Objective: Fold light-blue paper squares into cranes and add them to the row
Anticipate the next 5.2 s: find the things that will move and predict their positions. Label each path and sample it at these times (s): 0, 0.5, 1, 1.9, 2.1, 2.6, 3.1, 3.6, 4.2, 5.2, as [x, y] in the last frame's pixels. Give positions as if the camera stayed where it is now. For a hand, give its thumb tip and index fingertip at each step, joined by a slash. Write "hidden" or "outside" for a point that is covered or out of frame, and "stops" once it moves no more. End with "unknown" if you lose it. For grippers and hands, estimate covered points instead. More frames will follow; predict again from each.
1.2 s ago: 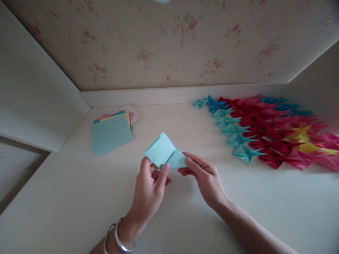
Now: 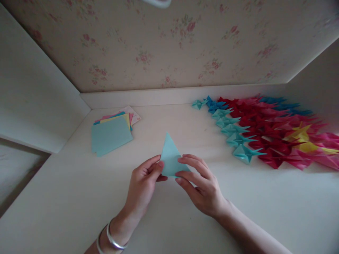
light-blue folded paper: [171, 159] [174, 156] [177, 157] [179, 161] [178, 161] [179, 162] [177, 160] [177, 160] [182, 165] [164, 155]
left hand: [164, 161]/[165, 156] [169, 167]/[172, 163] [172, 173]/[172, 165] [174, 170]/[174, 167] [174, 169]/[177, 171] [175, 170]/[178, 174] [172, 169]/[174, 173] [173, 167]/[176, 173] [174, 173]/[176, 177] [155, 157]/[157, 159]
right hand: [180, 178]/[175, 177] [186, 160]/[183, 165] [189, 162]/[190, 164] [184, 161]/[181, 162] [184, 161]/[182, 167] [185, 162]/[183, 170] [180, 166]/[177, 164] [180, 167]/[176, 161] [174, 174]/[178, 171] [177, 171]/[178, 166]

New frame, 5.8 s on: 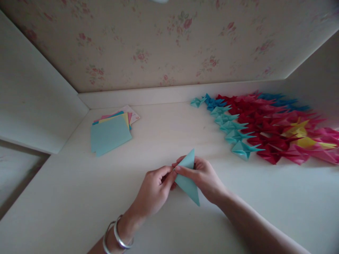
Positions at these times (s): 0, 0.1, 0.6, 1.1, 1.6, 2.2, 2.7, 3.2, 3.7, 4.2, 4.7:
light-blue folded paper: [188, 176] [187, 176] [184, 178] [178, 164] [178, 165] [178, 165] [178, 167] [178, 164] [179, 168] [180, 168] [182, 170]
left hand: [178, 172]/[179, 183] [178, 172]/[179, 184] [175, 169]/[175, 185] [171, 170]/[170, 164] [180, 174]/[178, 166] [179, 175]/[178, 167] [176, 171]/[178, 164] [181, 176]/[176, 161] [185, 183]/[181, 167] [180, 178]/[177, 166] [184, 184]/[177, 165]
right hand: [176, 167]/[177, 165] [177, 166]/[176, 168] [198, 144]/[197, 146] [180, 161]/[178, 169] [178, 168]/[174, 157] [179, 166]/[177, 162] [181, 167]/[175, 157] [179, 170]/[176, 157] [177, 174]/[176, 157] [183, 168]/[179, 156] [182, 167]/[181, 153]

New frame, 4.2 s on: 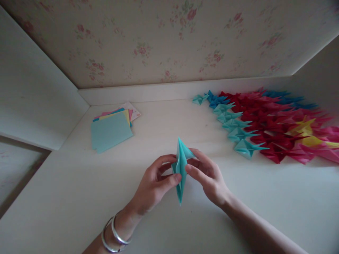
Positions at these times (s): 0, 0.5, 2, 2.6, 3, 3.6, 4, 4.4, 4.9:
light-blue folded paper: [182, 166] [184, 168] [176, 179] [179, 185] [172, 178] [179, 169] [178, 168] [175, 169] [175, 170]
left hand: [182, 176]/[179, 164] [186, 182]/[179, 163] [169, 161]/[170, 160] [173, 167]/[176, 174] [167, 160]/[168, 168] [168, 165]/[171, 161] [168, 168]/[171, 158] [169, 172]/[172, 161] [175, 181]/[180, 165]
right hand: [186, 166]/[181, 153] [183, 165]/[183, 151] [184, 163]/[177, 162] [177, 166]/[174, 174] [179, 165]/[180, 179] [192, 159]/[186, 151] [196, 163]/[187, 155] [192, 164]/[186, 164] [186, 168]/[182, 167]

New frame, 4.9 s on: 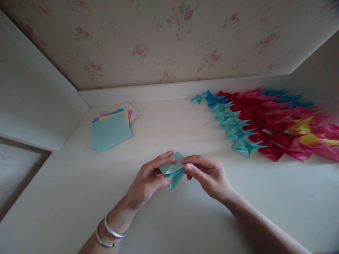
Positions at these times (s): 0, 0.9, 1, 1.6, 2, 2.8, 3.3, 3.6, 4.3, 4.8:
light-blue folded paper: [174, 169] [171, 167] [171, 166] [172, 164] [177, 165] [177, 167] [179, 174] [179, 179] [184, 182] [180, 183]
left hand: [174, 180]/[178, 164] [169, 171]/[178, 165] [168, 171]/[179, 166] [170, 168]/[169, 161] [169, 165]/[171, 159] [171, 166]/[173, 159] [174, 167]/[176, 163] [182, 174]/[178, 159] [179, 170]/[188, 171] [184, 176]/[187, 164]
right hand: [184, 166]/[180, 166] [181, 171]/[177, 164] [182, 173]/[176, 167] [184, 162]/[181, 166] [187, 159]/[186, 165] [181, 162]/[181, 153] [180, 159]/[178, 166] [178, 162]/[177, 172] [181, 159]/[182, 172] [176, 166]/[174, 167]

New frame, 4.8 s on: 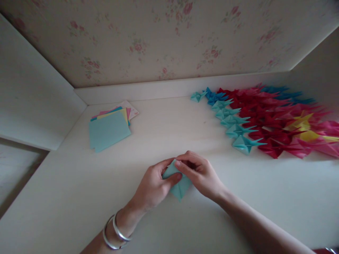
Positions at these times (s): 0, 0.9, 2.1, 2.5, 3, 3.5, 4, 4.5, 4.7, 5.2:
light-blue folded paper: [180, 181] [171, 172] [175, 164] [179, 173] [180, 173] [178, 171] [177, 175] [175, 174] [178, 165] [177, 161]
left hand: [183, 174]/[186, 162] [174, 163]/[169, 150] [167, 162]/[172, 164] [167, 172]/[174, 170] [171, 167]/[177, 167] [173, 165]/[178, 164] [174, 166]/[175, 167] [168, 160]/[168, 173] [174, 162]/[176, 168] [180, 169]/[179, 178]
right hand: [175, 165]/[173, 165] [179, 159]/[175, 156] [186, 161]/[178, 162] [192, 164]/[188, 165] [187, 162]/[183, 165] [181, 161]/[179, 163] [178, 165]/[176, 172] [174, 167]/[173, 173] [178, 161]/[178, 170] [178, 157]/[178, 162]

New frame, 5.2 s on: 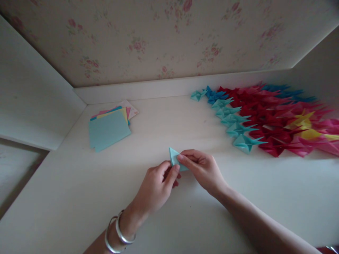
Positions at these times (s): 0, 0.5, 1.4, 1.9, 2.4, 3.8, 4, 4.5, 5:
light-blue folded paper: [177, 160] [178, 163] [170, 160] [171, 162] [184, 180] [180, 169] [177, 171] [175, 153] [178, 151]
left hand: [180, 168]/[179, 177] [177, 166]/[176, 178] [165, 159]/[166, 168] [167, 157]/[167, 169] [180, 168]/[174, 181] [175, 157]/[178, 160] [175, 158]/[177, 170] [164, 153]/[168, 150] [169, 156]/[173, 157]
right hand: [179, 156]/[178, 161] [178, 160]/[179, 170] [175, 163]/[171, 171] [177, 162]/[170, 165] [180, 159]/[183, 170] [186, 150]/[182, 160] [184, 151]/[181, 160] [186, 149]/[182, 158] [192, 147]/[181, 155]

